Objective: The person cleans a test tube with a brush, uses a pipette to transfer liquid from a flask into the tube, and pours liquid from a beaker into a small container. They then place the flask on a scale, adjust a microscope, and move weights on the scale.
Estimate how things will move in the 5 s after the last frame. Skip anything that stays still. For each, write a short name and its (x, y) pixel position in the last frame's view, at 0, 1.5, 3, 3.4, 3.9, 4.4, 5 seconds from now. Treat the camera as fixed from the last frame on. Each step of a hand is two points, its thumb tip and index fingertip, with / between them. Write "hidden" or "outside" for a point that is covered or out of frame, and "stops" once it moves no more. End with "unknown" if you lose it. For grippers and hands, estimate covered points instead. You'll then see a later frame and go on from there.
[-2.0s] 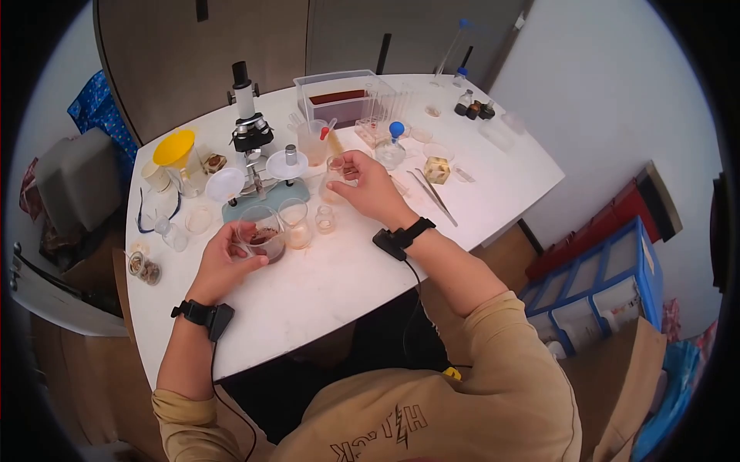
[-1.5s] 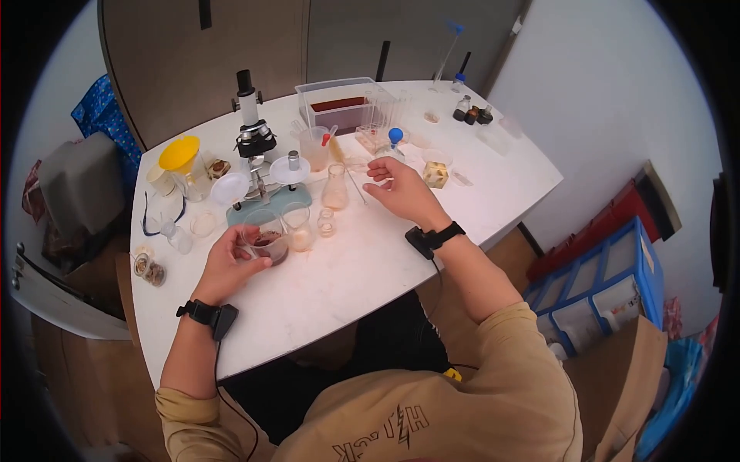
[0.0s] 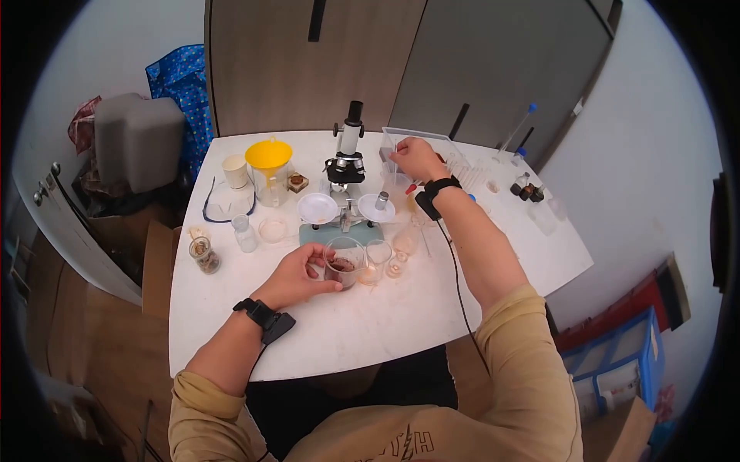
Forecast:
glass stirring rod: (393, 169) (357, 241) (357, 250) (361, 243) (366, 248) (355, 243) (358, 243)
right hand: (393, 155)/(399, 151) (359, 224)/(355, 220) (366, 230)/(364, 226) stops

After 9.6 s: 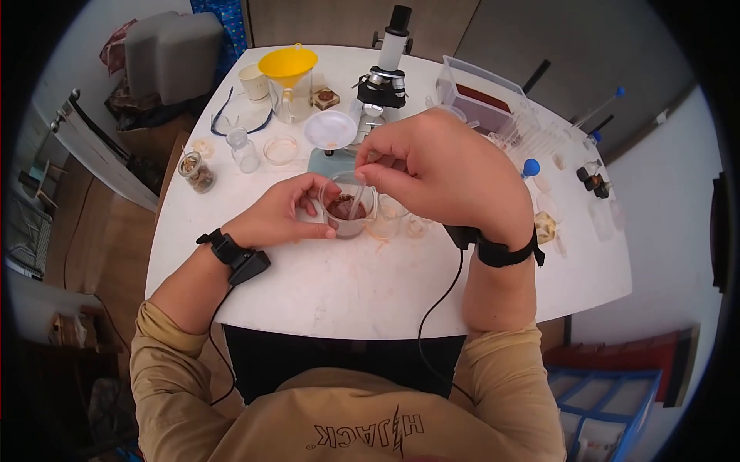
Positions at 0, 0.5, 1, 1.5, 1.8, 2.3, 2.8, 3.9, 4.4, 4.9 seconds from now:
glass stirring rod: (356, 199) (349, 191) (347, 189) (349, 186) (350, 190) (348, 188) (346, 186) (345, 186) (352, 186) (353, 190)

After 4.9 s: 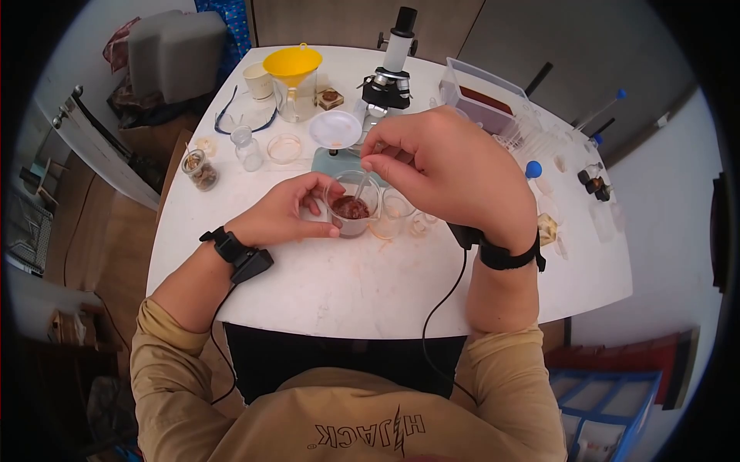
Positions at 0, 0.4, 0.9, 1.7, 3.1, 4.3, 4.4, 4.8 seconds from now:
glass stirring rod: (360, 188) (356, 194) (355, 193) (357, 198) (347, 188) (376, 184) (375, 185) (389, 184)
right hand: (381, 163)/(383, 163) (382, 168)/(382, 166) (379, 166)/(380, 164) (375, 169)/(376, 164) (375, 168)/(377, 167) (407, 150)/(407, 144) (408, 151)/(408, 145) (412, 155)/(412, 150)

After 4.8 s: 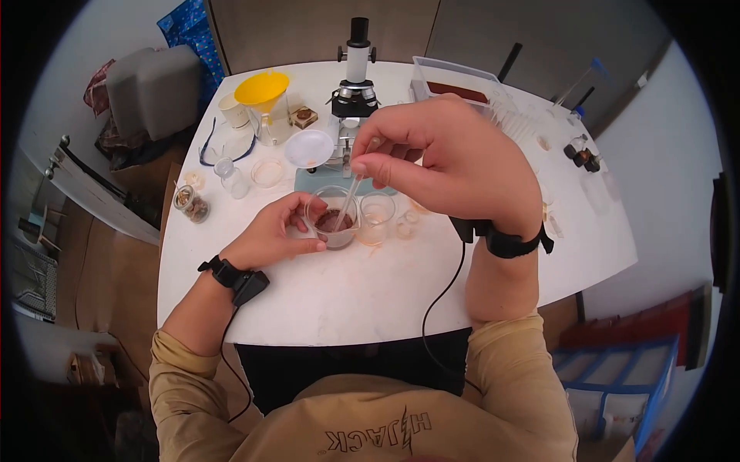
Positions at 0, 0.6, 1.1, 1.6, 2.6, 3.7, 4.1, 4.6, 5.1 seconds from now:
glass stirring rod: (349, 199) (471, 83) (446, 100) (442, 105) (440, 107) (429, 121) (437, 114) stops
left hand: (323, 249)/(324, 208) (323, 250)/(325, 208) (323, 251)/(325, 209) (322, 250)/(325, 209) (323, 250)/(325, 209) (323, 254)/(327, 202) (329, 255)/(334, 196) (331, 257)/(335, 201) (327, 252)/(331, 201)
right hand: (365, 168)/(368, 162) (518, 59)/(511, 60) (474, 77)/(471, 81) (463, 78)/(465, 85) (456, 77)/(460, 83) (444, 108)/(450, 109) (455, 100)/(463, 101) (399, 192)/(405, 170) (388, 235)/(391, 180)

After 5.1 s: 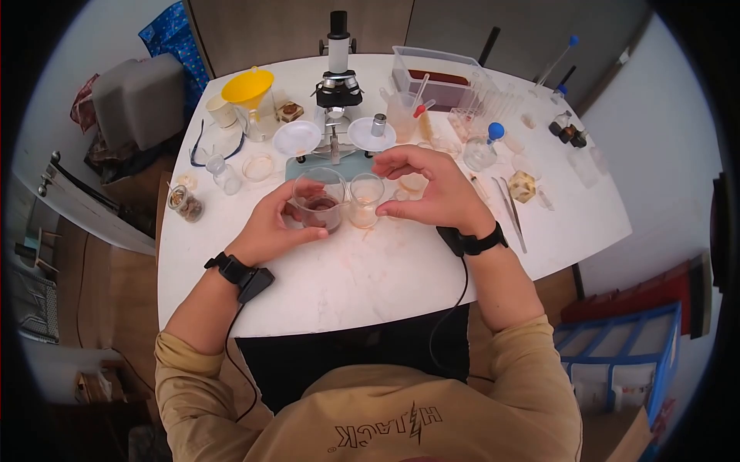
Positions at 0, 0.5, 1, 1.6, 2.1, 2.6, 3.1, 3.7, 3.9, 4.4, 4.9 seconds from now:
left hand: (322, 237)/(323, 187) (317, 225)/(307, 171) (312, 223)/(297, 168) (310, 222)/(293, 167) (311, 221)/(285, 159) (311, 221)/(282, 159) (312, 223)/(276, 154) (312, 224)/(275, 157) (313, 225)/(275, 159) (315, 230)/(279, 160) (315, 231)/(276, 156)
right hand: (380, 213)/(379, 160) (372, 214)/(370, 179) (371, 215)/(375, 186) (370, 219)/(373, 190) (368, 220)/(372, 191) (368, 220)/(371, 193) stops

